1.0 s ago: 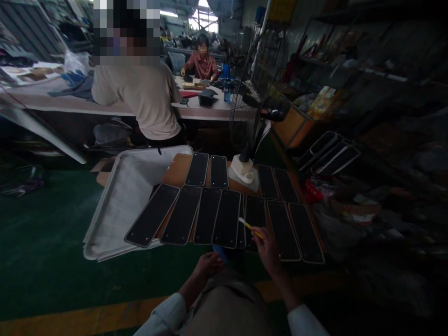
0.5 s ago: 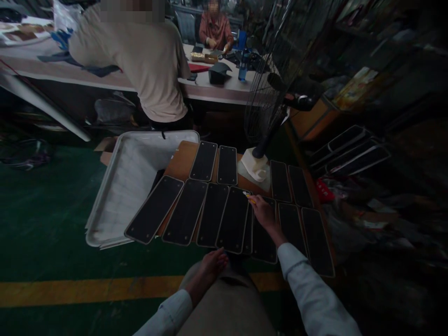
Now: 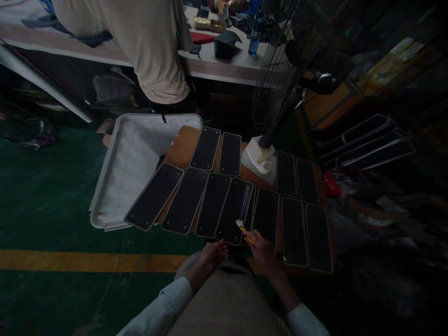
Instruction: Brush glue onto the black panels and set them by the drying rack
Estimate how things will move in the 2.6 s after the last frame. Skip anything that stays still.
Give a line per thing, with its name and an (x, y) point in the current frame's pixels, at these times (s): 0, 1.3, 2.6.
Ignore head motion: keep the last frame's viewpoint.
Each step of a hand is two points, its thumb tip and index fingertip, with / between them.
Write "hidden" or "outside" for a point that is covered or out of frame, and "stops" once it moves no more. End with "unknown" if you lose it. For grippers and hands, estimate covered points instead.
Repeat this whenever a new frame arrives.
yellow-handled glue brush: (245, 232) (242, 218) (227, 248)
left hand: (224, 240)/(224, 243) (219, 236)/(218, 242) (216, 236)/(215, 239)
right hand: (246, 239)/(242, 235) (244, 224)/(240, 220) (229, 251)/(224, 249)

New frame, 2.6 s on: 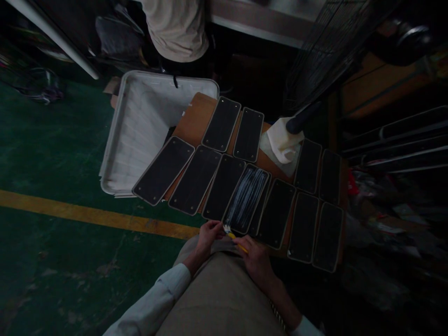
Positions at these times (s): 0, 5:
yellow-handled glue brush: (236, 240) (436, 271)
left hand: (223, 222)/(222, 224) outside
right hand: (238, 243)/(232, 239) outside/(424, 266)

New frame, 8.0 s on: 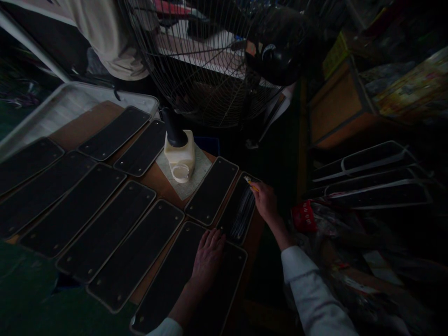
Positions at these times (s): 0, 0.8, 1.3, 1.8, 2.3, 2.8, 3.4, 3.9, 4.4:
yellow-handled glue brush: (253, 186) (235, 243) (236, 169) (213, 221) (224, 172) (216, 180) (196, 213) (202, 202) (248, 278)
left hand: (223, 250)/(226, 236) (221, 251)/(225, 236) (203, 228)/(203, 217) (202, 228)/(203, 217) (202, 228)/(203, 217) (200, 229)/(200, 218) (196, 232)/(197, 220) (197, 233)/(197, 222) (188, 285)/(190, 278)
right hand: (253, 188)/(249, 184) (239, 245)/(233, 241) (234, 171)/(232, 168) (214, 227)/(209, 223) (222, 173)/(220, 170) (217, 182)/(214, 179) (198, 215)/(193, 214) (203, 207)/(199, 203) (252, 289)/(247, 277)

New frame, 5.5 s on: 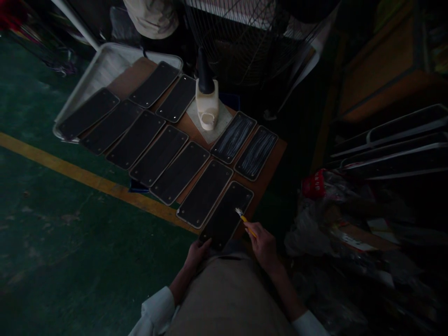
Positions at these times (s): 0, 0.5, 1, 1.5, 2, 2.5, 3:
yellow-handled glue brush: (246, 222) (247, 218) (247, 221) (231, 236) (243, 215) (235, 208) (234, 215)
right hand: (248, 231)/(244, 225) (248, 225)/(244, 220) (249, 231)/(244, 225) (232, 242)/(228, 237) (247, 219)/(243, 216) (236, 217)/(232, 212) (239, 216)/(235, 214)

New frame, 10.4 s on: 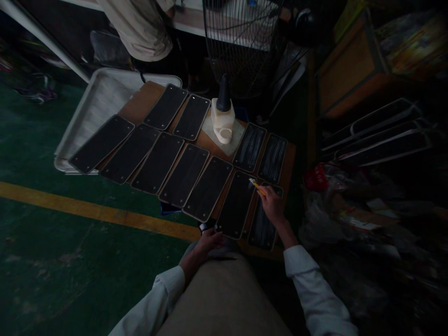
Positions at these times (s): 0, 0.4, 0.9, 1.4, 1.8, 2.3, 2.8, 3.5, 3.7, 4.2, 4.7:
yellow-handled glue brush: (258, 188) (249, 221) (249, 214) (249, 190) (234, 248) (245, 186) (228, 239) (225, 242) (228, 205) (222, 172) (205, 202)
right hand: (258, 192)/(254, 188) (250, 228)/(246, 223) (253, 222)/(249, 217) (250, 196)/(247, 191) (238, 253)/(233, 248) (246, 190)/(243, 186) (231, 243)/(226, 239) (227, 244)/(223, 240) (230, 212)/(226, 207) (222, 176)/(220, 174) (207, 207)/(204, 204)

